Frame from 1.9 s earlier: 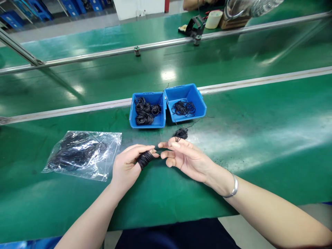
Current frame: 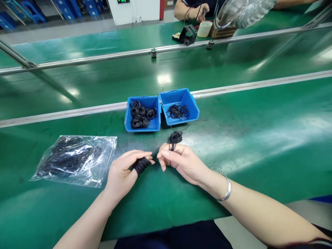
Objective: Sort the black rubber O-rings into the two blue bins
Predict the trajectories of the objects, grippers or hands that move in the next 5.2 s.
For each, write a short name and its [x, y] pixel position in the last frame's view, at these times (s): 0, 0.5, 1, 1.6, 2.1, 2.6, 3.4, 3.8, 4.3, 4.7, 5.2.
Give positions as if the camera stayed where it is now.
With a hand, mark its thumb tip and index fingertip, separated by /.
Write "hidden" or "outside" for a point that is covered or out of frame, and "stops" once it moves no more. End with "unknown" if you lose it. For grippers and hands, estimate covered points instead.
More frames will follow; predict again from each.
bunch of black rubber O-rings: [142, 165] [142, 166] [144, 178] [144, 176] [144, 176] [143, 176] [142, 174] [142, 166] [142, 164] [143, 165] [139, 161]
bunch of black rubber O-rings: [172, 147] [169, 153] [163, 158] [164, 159] [164, 159] [165, 158] [165, 158] [169, 151] [172, 146] [167, 153] [171, 144]
left hand: [146, 160]/[152, 156] [144, 160]/[152, 156] [148, 170]/[158, 170] [147, 169]/[158, 167] [147, 169]/[158, 168] [147, 169]/[157, 167] [145, 168]/[155, 164] [145, 161]/[152, 157] [145, 158]/[151, 154] [146, 161]/[152, 156] [145, 156]/[149, 151]
right hand: [163, 150]/[161, 158] [158, 158]/[153, 166] [156, 165]/[157, 175] [157, 165]/[159, 176] [156, 166]/[159, 177] [156, 165]/[156, 175] [156, 164]/[158, 173] [156, 160]/[155, 163] [162, 147]/[157, 155] [154, 164]/[153, 162] [165, 146]/[162, 149]

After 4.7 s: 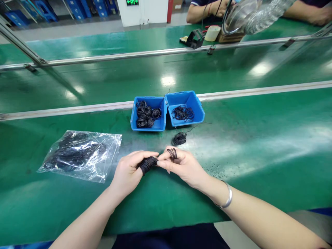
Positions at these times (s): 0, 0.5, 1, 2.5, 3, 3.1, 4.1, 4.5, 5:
bunch of black rubber O-rings: [148, 164] [144, 160] [147, 163] [144, 161] [148, 165] [149, 166] [140, 163] [147, 164] [145, 164]
bunch of black rubber O-rings: [172, 154] [176, 145] [176, 150] [178, 145] [174, 153] [173, 153] [177, 143] [176, 149] [176, 148]
left hand: [151, 160]/[157, 156] [150, 155]/[154, 150] [151, 158]/[158, 154] [151, 156]/[155, 151] [151, 161]/[160, 157] [152, 161]/[161, 157] [147, 157]/[152, 152] [152, 160]/[156, 155] [151, 157]/[156, 152]
right hand: [159, 163]/[158, 162] [170, 146]/[167, 149] [161, 160]/[159, 160] [169, 147]/[166, 151] [159, 164]/[161, 164] [160, 165]/[163, 166] [172, 145]/[169, 150] [162, 157]/[162, 159] [166, 152]/[166, 155]

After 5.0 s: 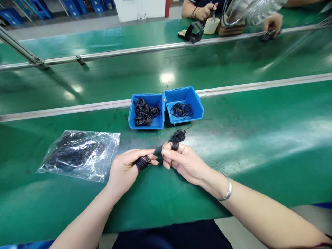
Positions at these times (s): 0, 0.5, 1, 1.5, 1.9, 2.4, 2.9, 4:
bunch of black rubber O-rings: [143, 163] [144, 161] [147, 163] [144, 162] [143, 159] [146, 162] [147, 164] [141, 155]
bunch of black rubber O-rings: [174, 146] [176, 143] [169, 152] [170, 148] [173, 141] [169, 150] [169, 150] [171, 140]
left hand: [149, 156]/[155, 150] [148, 156]/[155, 151] [149, 158]/[157, 153] [149, 156]/[155, 150] [149, 154]/[153, 152] [149, 158]/[153, 152] [149, 159]/[156, 155] [143, 151]/[152, 146]
right hand: [164, 150]/[165, 153] [166, 144]/[165, 151] [155, 164]/[155, 161] [161, 155]/[163, 159] [167, 144]/[165, 148] [156, 162]/[155, 158] [156, 161]/[157, 162] [159, 146]/[160, 151]

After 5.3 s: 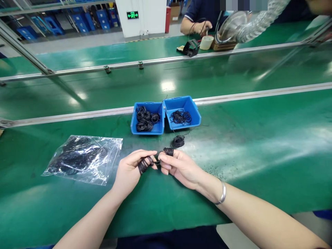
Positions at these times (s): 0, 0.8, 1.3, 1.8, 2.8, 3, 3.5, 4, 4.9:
bunch of black rubber O-rings: [145, 164] [143, 164] [145, 164] [145, 164] [143, 163] [141, 162] [138, 161] [140, 176] [145, 180]
bunch of black rubber O-rings: [169, 151] [167, 154] [171, 151] [168, 153] [172, 150] [170, 150] [170, 155] [169, 159] [169, 161]
left hand: [152, 159]/[157, 152] [153, 157]/[153, 154] [155, 159]/[155, 156] [154, 157]/[153, 159] [153, 158]/[151, 157] [149, 156]/[149, 155] [144, 157]/[147, 155] [146, 167]/[156, 167] [147, 173]/[159, 171]
right hand: [160, 156]/[163, 164] [161, 160]/[162, 165] [163, 156]/[168, 162] [160, 161]/[163, 162] [161, 158]/[164, 158] [162, 155]/[163, 157] [159, 161]/[157, 165] [160, 166]/[155, 171] [159, 169]/[161, 179]

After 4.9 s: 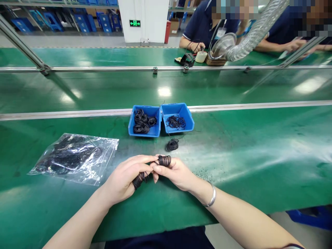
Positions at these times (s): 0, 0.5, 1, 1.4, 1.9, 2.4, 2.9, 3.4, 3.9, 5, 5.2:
bunch of black rubber O-rings: [164, 161] [163, 164] [161, 166] [162, 165] [162, 165] [161, 167] stops
left hand: [142, 173]/[154, 171] [142, 173]/[155, 172] [145, 171]/[150, 177] [144, 171]/[150, 175] [144, 173]/[152, 176] [145, 174]/[154, 176] [146, 175]/[155, 177] [145, 175]/[154, 177] [146, 175]/[155, 177] [146, 177]/[157, 179] [144, 176]/[157, 179]
right hand: [154, 169]/[155, 178] [154, 173]/[157, 184] [154, 176]/[151, 183] [154, 175]/[153, 183] [154, 176]/[154, 184] [154, 179]/[156, 186] stops

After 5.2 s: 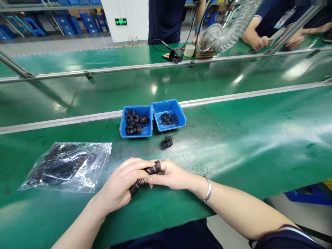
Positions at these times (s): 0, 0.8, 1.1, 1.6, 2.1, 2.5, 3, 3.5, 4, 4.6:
bunch of black rubber O-rings: [136, 186] [135, 183] [125, 165] [128, 167] [126, 167] [132, 159] [133, 157] [133, 157] [133, 157] hidden
bunch of black rubber O-rings: [154, 167] [154, 166] [155, 160] [156, 159] [161, 167] [158, 167] [158, 161] [155, 166] [152, 161] [148, 156]
left hand: [138, 177]/[151, 179] [137, 175]/[148, 176] [130, 157]/[135, 156] [133, 163]/[136, 163] [127, 165]/[134, 165] [128, 156]/[134, 155] [136, 159]/[142, 145] [159, 168]/[166, 158] [148, 168]/[157, 155] [144, 160]/[149, 152]
right hand: [146, 182]/[149, 186] [146, 181]/[150, 187] [147, 168]/[141, 174] [148, 166]/[150, 171] [157, 174]/[163, 176] [153, 175]/[161, 176] [149, 169]/[153, 172] [150, 173]/[148, 178] [151, 162]/[149, 171] [150, 157]/[152, 161]

